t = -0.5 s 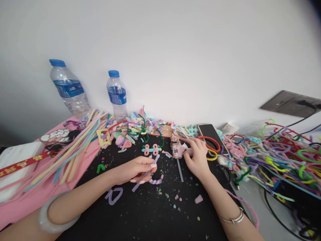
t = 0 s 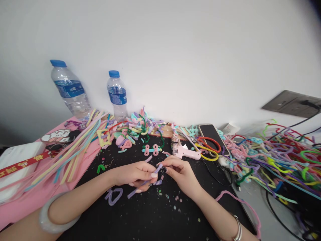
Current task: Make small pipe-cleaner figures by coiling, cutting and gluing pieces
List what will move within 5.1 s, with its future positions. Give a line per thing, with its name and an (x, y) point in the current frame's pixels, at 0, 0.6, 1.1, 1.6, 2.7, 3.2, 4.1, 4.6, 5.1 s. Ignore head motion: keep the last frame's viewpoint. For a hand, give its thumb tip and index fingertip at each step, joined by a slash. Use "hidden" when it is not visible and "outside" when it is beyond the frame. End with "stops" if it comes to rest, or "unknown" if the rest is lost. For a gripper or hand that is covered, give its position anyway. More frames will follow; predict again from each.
left hand: (158, 175)/(152, 184) (159, 176)/(153, 184) (160, 175)/(154, 184) (159, 174)/(153, 183) (160, 181)/(152, 190) (161, 182)/(152, 192) (161, 182)/(152, 192) (160, 182)/(153, 191) (161, 180)/(153, 189)
right hand: (163, 167)/(159, 167) (164, 169)/(164, 173) (165, 169)/(165, 175) (163, 170)/(161, 173) (164, 168)/(166, 181) (164, 169)/(164, 183) (160, 169)/(167, 182) (159, 170)/(168, 181) (162, 166)/(165, 179)

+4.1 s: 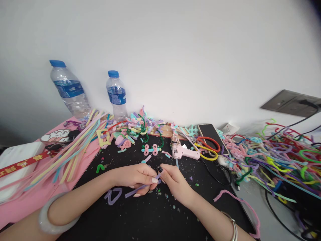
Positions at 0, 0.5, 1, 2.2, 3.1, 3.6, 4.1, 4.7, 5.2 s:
short straight purple pipe cleaner: (143, 186) (143, 186) (144, 185) (144, 186) (146, 179) (146, 180) (146, 180) (147, 178) (147, 177)
left hand: (160, 181)/(152, 191) (159, 181)/(152, 191) (160, 179)/(152, 188) (159, 179)/(152, 189) (159, 176)/(154, 185) (159, 177)/(154, 186) (159, 176)/(154, 185) stops
right hand: (159, 168)/(166, 181) (158, 169)/(167, 180) (161, 166)/(164, 178) (159, 169)/(166, 178) (165, 162)/(168, 174) (163, 166)/(166, 175) (163, 166)/(167, 174) (166, 164)/(168, 173) (166, 162)/(170, 173)

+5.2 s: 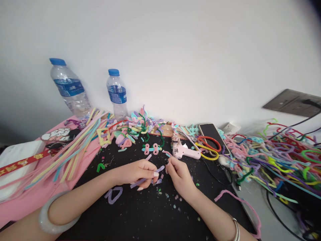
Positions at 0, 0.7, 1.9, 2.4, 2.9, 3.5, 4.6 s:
right hand: (167, 161)/(170, 173) (166, 162)/(170, 172) (164, 166)/(167, 177) stops

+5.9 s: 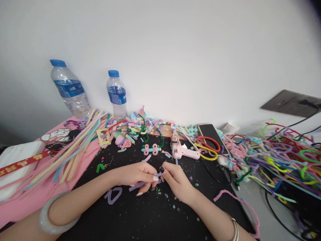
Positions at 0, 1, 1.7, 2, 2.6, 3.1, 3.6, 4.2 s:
pink hot glue gun: (180, 150) (178, 149) (180, 150) (174, 156) stops
short straight purple pipe cleaner: (146, 182) (149, 175) (150, 168) stops
left hand: (160, 179)/(154, 189) (161, 168)/(155, 178) (157, 163)/(154, 172) stops
right hand: (162, 168)/(166, 180) (185, 153)/(182, 149) (176, 155)/(175, 153) (170, 163)/(170, 162) (169, 163)/(171, 163) (169, 163)/(171, 163) (169, 163)/(171, 163) (169, 163)/(174, 166)

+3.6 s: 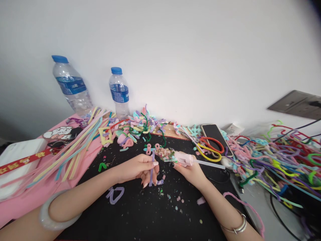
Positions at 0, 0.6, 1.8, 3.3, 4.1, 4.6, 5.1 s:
right hand: (172, 163)/(173, 163) (172, 164)/(177, 167) (172, 165)/(179, 167) (172, 164)/(174, 165) (172, 163)/(173, 163) (173, 162)/(174, 164) (174, 162)/(176, 164)

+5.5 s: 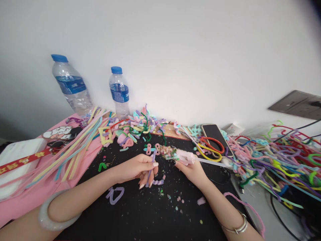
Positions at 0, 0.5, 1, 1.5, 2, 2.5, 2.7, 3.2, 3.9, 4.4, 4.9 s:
pink hot glue gun: (179, 155) (185, 147) (178, 148) (181, 150) stops
short straight purple pipe cleaner: (151, 169) (151, 169) (150, 175) (151, 178) (151, 181) (153, 177) (153, 177) (152, 178) (152, 176) (153, 175) (152, 182)
left hand: (160, 163)/(155, 175) (161, 164)/(155, 175) (162, 172)/(153, 182) (163, 177)/(152, 190) (162, 180)/(151, 192) (164, 174)/(157, 185) (163, 173)/(158, 185) (163, 175)/(158, 188) (162, 172)/(157, 185) (161, 172)/(156, 184) (163, 178)/(155, 192)
right hand: (175, 161)/(175, 162) (183, 153)/(183, 146) (186, 153)/(184, 145) (169, 167)/(163, 166) (167, 169)/(162, 169) (169, 167)/(167, 169) (169, 167)/(169, 171) (167, 169)/(165, 174) (170, 166)/(163, 164) (173, 172)/(165, 164) (169, 166)/(169, 179)

